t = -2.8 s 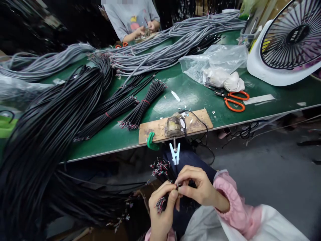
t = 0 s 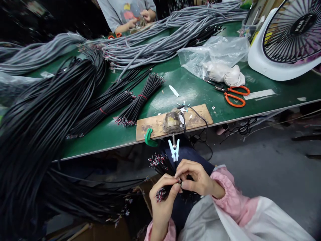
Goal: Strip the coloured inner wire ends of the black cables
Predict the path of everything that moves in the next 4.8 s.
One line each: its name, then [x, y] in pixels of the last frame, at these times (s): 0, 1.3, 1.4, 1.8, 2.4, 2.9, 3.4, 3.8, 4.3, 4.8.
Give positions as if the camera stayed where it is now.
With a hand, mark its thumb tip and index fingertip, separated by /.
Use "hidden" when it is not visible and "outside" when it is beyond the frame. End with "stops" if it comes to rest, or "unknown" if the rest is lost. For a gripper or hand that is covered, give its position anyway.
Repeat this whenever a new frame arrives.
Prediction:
bundle of short black cables with coloured wire ends: [170, 180] [169, 181] [168, 181] [166, 181] [169, 183] [168, 182] [169, 184] [169, 185] [168, 189] [169, 188]
left hand: [178, 182]/[179, 185] [179, 174]/[181, 180] [179, 173]/[180, 180] [178, 172]/[179, 175] [183, 176]/[181, 187] [179, 174]/[182, 182] [179, 174]/[182, 183] [179, 174]/[182, 182] [181, 179]/[182, 186] [178, 178]/[182, 184]
right hand: [178, 186]/[174, 181] [175, 167]/[169, 172] [178, 167]/[171, 172] [176, 167]/[176, 171] [177, 170]/[185, 176] [177, 174]/[176, 176] [178, 169]/[179, 175] [179, 169]/[180, 176] [176, 172]/[178, 178] [181, 172]/[179, 176]

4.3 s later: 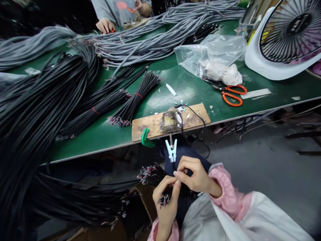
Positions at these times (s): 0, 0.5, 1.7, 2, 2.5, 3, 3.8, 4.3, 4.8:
bundle of short black cables with coloured wire ends: [167, 190] [167, 189] [162, 179] [153, 176] [156, 172] [158, 171] [168, 176] [174, 192] [168, 189]
left hand: [179, 179]/[181, 186] [176, 179]/[180, 184] [179, 177]/[178, 185] [170, 169]/[168, 175] [174, 164]/[171, 173] [175, 165]/[173, 173] [173, 178]/[174, 174] [188, 203]/[193, 196] [176, 188]/[177, 196]
right hand: [174, 173]/[177, 178] [179, 172]/[177, 177] [179, 173]/[178, 175] [178, 142]/[170, 158] [172, 139]/[170, 150] [177, 137]/[170, 153] [178, 163]/[180, 164] [172, 183]/[169, 179] [174, 184]/[170, 186]

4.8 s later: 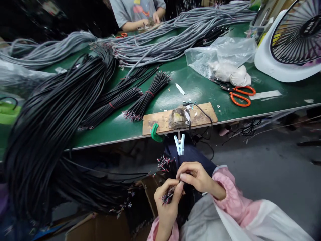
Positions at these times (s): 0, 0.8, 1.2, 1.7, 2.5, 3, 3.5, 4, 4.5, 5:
bundle of short black cables with coloured wire ends: [173, 182] [172, 178] [173, 178] [173, 177] [172, 175] stops
left hand: [181, 182]/[182, 190] [178, 179]/[182, 188] [178, 178]/[182, 188] [178, 179]/[181, 185] [177, 175]/[180, 182] [176, 173]/[178, 185] [174, 173]/[177, 186] [179, 174]/[181, 180] [176, 176]/[177, 179] [176, 177]/[177, 180]
right hand: [179, 177]/[175, 180] [181, 172]/[179, 177] [180, 177]/[178, 179] [180, 175]/[177, 177] [179, 172]/[179, 176] [179, 172]/[178, 175] [179, 177]/[177, 180] [178, 171]/[178, 174] [179, 173]/[177, 173] [181, 172]/[176, 170]

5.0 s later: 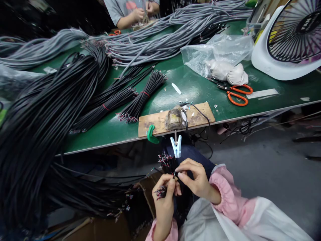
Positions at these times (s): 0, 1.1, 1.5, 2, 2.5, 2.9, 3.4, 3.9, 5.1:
right hand: [179, 174]/[174, 173] [176, 177]/[175, 173] [179, 171]/[178, 170] [176, 174]/[175, 173] [178, 173]/[175, 170] [177, 177]/[174, 167] [178, 175]/[175, 171] [182, 171]/[178, 166] [179, 172]/[180, 177]

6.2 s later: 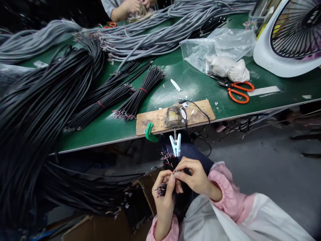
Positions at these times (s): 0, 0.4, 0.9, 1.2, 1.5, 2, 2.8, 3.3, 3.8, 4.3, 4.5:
bundle of short black cables with coloured wire ends: [170, 174] [172, 176] [174, 185] [172, 181] [171, 179] [172, 178] [172, 176] stops
left hand: [174, 175]/[175, 177] [178, 180]/[179, 183] [186, 187]/[189, 189] [182, 182]/[184, 185] [183, 180]/[185, 183] [182, 180]/[183, 184] [180, 178]/[182, 185] [178, 177]/[180, 186] stops
right hand: [174, 173]/[174, 175] [180, 178]/[181, 180] [175, 170]/[171, 176] [177, 171]/[172, 174] [187, 171]/[184, 174] [188, 173]/[183, 172] [184, 176]/[179, 172] [181, 176]/[178, 166] [180, 176]/[178, 169] [182, 173]/[179, 168] [180, 176]/[178, 171]

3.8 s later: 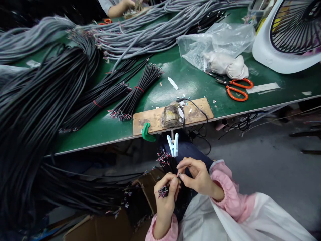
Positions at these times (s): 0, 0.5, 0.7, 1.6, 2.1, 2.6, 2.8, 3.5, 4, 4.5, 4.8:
left hand: [177, 177]/[179, 185] [176, 176]/[178, 187] [176, 176]/[177, 186] [174, 176]/[177, 184] [172, 176]/[177, 183] [170, 174]/[174, 185] [170, 174]/[174, 186] [169, 176]/[174, 190] [169, 176]/[172, 190] stops
right hand: [178, 176]/[176, 169] [179, 173]/[177, 168] [178, 176]/[176, 171] [178, 171]/[175, 164] [176, 173]/[174, 167] [181, 175]/[177, 171] [180, 174]/[176, 172] [175, 176]/[171, 173] [178, 177]/[173, 178] [177, 180]/[172, 180] [176, 181]/[171, 181]

